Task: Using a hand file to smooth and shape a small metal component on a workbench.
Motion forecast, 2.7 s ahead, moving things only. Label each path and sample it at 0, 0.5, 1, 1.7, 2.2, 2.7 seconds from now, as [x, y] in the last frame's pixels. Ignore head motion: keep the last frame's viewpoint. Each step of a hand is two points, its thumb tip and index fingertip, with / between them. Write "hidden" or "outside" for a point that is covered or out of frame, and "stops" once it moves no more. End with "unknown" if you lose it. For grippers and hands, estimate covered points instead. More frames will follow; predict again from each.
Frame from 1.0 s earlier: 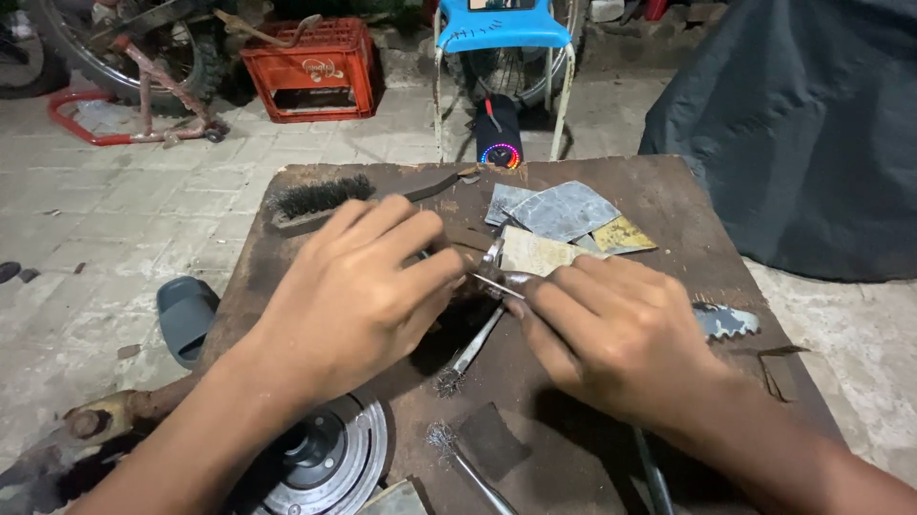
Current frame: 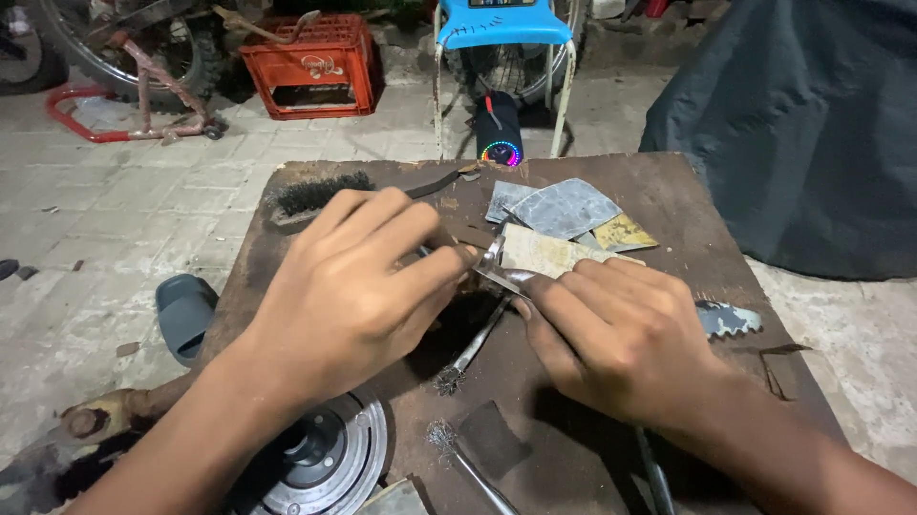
thin metal hand file: [490, 278] [490, 278] [491, 272] [490, 286] [439, 250] [417, 248]
left hand: [463, 259]/[443, 264] [455, 267]/[450, 264] [462, 265]/[449, 264] [456, 280]/[437, 277] [473, 272]/[467, 248] [466, 273]/[444, 268]
right hand: [526, 293]/[542, 304] [525, 289]/[544, 300] [527, 287]/[556, 307] [514, 301]/[549, 323] [500, 320]/[507, 292] [494, 320]/[519, 320]

